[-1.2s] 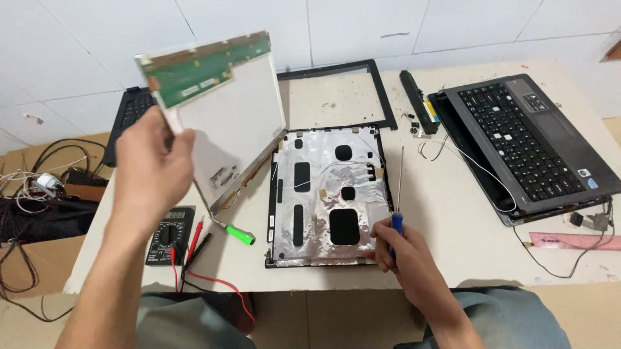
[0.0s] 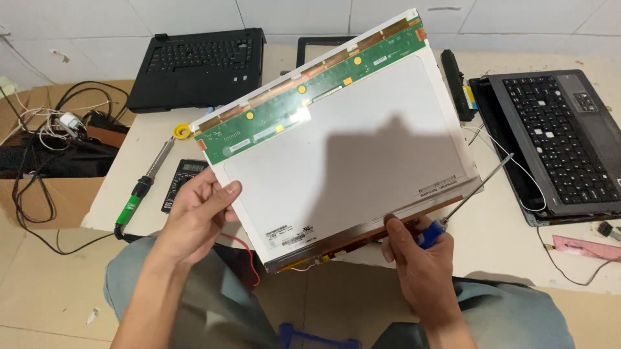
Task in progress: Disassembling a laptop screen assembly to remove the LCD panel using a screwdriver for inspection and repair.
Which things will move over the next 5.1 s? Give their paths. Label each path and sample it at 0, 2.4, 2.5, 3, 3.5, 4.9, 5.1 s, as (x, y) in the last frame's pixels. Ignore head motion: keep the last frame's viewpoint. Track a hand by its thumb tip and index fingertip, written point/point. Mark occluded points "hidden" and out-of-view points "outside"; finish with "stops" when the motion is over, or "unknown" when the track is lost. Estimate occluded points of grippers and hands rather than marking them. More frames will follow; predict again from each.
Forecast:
white LCD panel with green circuit board: (335, 150) (375, 150) (379, 103) (368, 58) (369, 62) (368, 69) (368, 69)
foil-lined laptop lid cover: (354, 195) (354, 195) (354, 195) (354, 195) (354, 195) (352, 191) (360, 210)
blue-handled screwdriver: (437, 229) (523, 200) (507, 141) (443, 79) (435, 81) hidden (373, 276)
left hand: (237, 186)/(247, 168) (290, 118)/(291, 119) (299, 77)/(302, 81) (313, 50)/(319, 46) (313, 49)/(312, 49) (344, 105)/(344, 100) (346, 118)/(344, 119)
right hand: (391, 221)/(394, 234) (477, 199)/(479, 194) (465, 146)/(469, 146) (425, 83)/(433, 86) (421, 85)/(426, 89) unknown

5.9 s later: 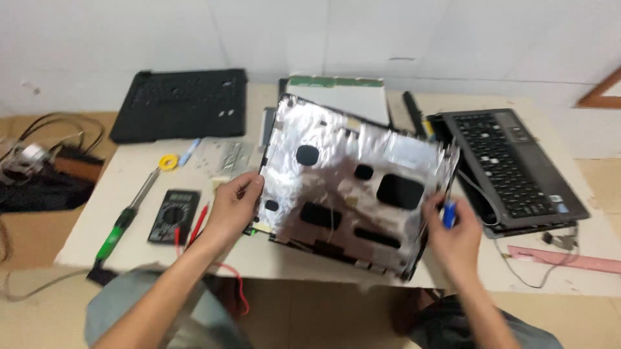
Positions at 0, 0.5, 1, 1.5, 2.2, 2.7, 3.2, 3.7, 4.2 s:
foil-lined laptop lid cover: (347, 186) (356, 223) (361, 226) (360, 232) (361, 233) (364, 234) (368, 231) (370, 228) (377, 231)
blue-handled screwdriver: (449, 209) (437, 211) (438, 208) (430, 208) (426, 201) (422, 201) (415, 202) (418, 203) (410, 203)
left hand: (259, 180)/(268, 180) (288, 222)/(288, 225) (328, 241)/(327, 253) (343, 265)/(342, 261) (337, 180)/(335, 183) (349, 176)/(353, 176) (354, 192)/(358, 187) (344, 201)/(351, 193) (336, 213)/(346, 212)
right hand: (427, 201)/(436, 211) (427, 217)/(423, 213) (433, 213)/(433, 210) (425, 212)/(421, 204) (419, 202)/(425, 198) (414, 201)/(421, 198) (406, 202)/(405, 201) (410, 203)/(408, 202) (398, 202)/(400, 206)

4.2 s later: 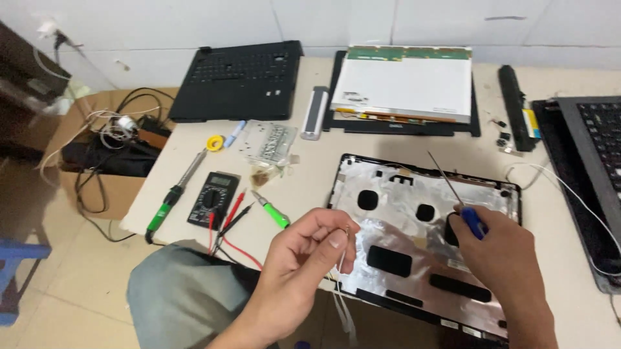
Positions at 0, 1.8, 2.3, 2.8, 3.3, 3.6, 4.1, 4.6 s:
foil-lined laptop lid cover: (422, 242) (417, 224) (417, 224) (417, 224) (417, 224) (408, 233) (411, 228) (417, 201)
blue-handled screwdriver: (470, 218) hidden hidden (483, 287) outside outside outside (563, 231)
left hand: (339, 235)/(357, 234) (397, 173)/(395, 162) (392, 172)/(390, 168) (378, 165)/(378, 152) (434, 213)/(440, 200) (440, 168)/(444, 159) (444, 156)/(451, 150) (455, 126)/(453, 120)

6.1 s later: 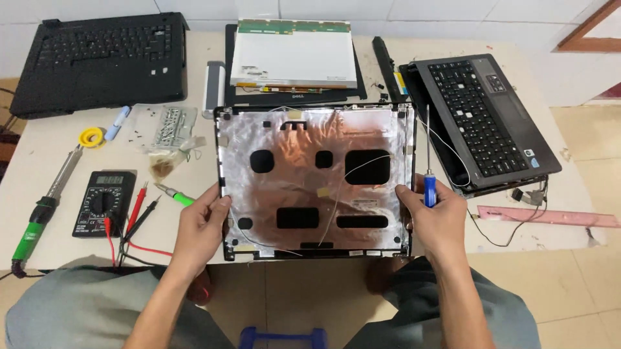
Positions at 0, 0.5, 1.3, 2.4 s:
foil-lined laptop lid cover: (314, 181) (303, 201) (308, 191) (307, 196)
blue-handled screwdriver: (429, 185) (401, 195) (406, 183) (398, 206)
left hand: (227, 200)/(231, 182) (216, 207)/(213, 196) (275, 221)/(280, 203) (377, 277)/(374, 269)
right hand: (403, 188)/(409, 189) (382, 201)/(391, 208) (394, 180)/(398, 198) (376, 205)/(396, 228)

